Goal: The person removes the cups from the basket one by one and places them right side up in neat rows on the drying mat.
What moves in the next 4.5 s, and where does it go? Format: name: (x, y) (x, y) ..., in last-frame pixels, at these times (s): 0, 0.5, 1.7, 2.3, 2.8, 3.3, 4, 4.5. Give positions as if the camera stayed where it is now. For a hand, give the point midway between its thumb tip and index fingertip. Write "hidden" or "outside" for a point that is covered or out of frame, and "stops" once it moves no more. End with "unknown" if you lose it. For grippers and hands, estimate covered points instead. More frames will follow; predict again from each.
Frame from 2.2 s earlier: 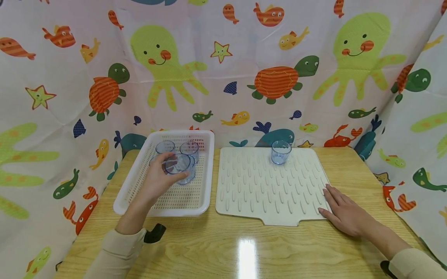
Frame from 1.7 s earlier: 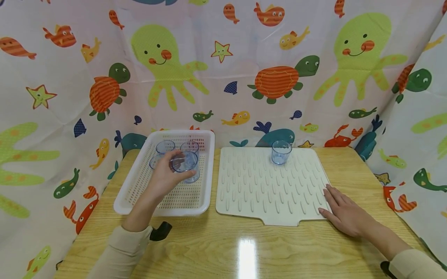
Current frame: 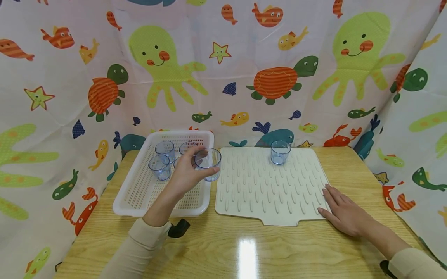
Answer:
clear blue plastic cup: (208, 164) (215, 163) (233, 166) (242, 168) (248, 169) (255, 171) (261, 169) (265, 169)
left hand: (214, 157) (221, 157) (238, 160) (247, 161) (253, 162) (260, 165) (267, 163) (270, 164)

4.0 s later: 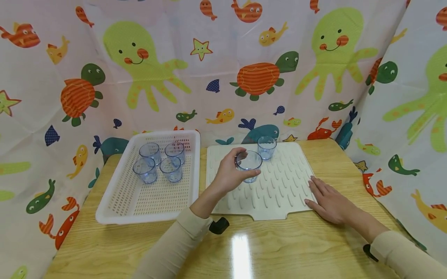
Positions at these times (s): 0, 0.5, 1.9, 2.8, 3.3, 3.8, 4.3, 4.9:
clear blue plastic cup: (249, 166) (252, 166) (269, 164) (276, 166) (273, 166) (269, 167) (270, 167) (274, 167)
left hand: (254, 159) (257, 160) (273, 158) (280, 159) (276, 160) (275, 160) (272, 161) (276, 161)

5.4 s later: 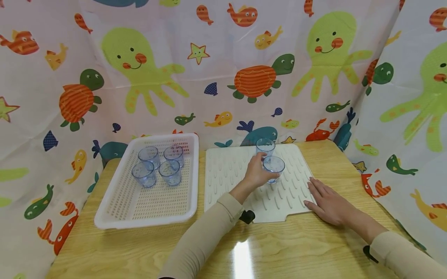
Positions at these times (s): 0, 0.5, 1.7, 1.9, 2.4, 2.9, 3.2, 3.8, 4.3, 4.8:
left hand: (274, 163) (272, 164) (261, 171) (257, 172) (238, 173) (218, 168) (206, 163) (178, 154) stops

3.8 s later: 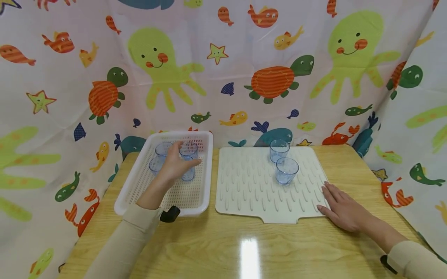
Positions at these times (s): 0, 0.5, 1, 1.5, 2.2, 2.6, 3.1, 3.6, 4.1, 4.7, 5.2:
clear blue plastic cup: (186, 170) (186, 170) (186, 170) (186, 170) (186, 168) (187, 168) (186, 165) (186, 162) (188, 157) (190, 155) (194, 153)
left hand: (193, 150) (192, 151) (190, 152) (190, 157) (190, 162) (190, 163) (188, 160) (186, 157) (188, 152) (192, 149) (197, 147)

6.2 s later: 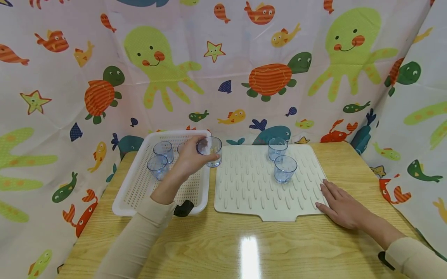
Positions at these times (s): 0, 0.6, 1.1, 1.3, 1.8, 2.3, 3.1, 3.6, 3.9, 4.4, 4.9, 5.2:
clear blue plastic cup: (210, 151) (221, 150) (230, 149) (233, 148) (240, 146) (246, 145) (256, 146) stops
left hand: (214, 145) (224, 144) (233, 143) (236, 143) (243, 140) (248, 139) (258, 140) stops

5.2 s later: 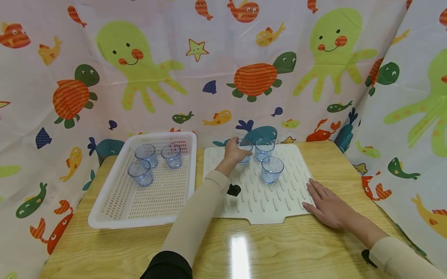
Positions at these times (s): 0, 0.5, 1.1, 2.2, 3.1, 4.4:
left hand: (246, 144) (246, 145) (245, 142) (244, 143) (225, 157) (170, 145)

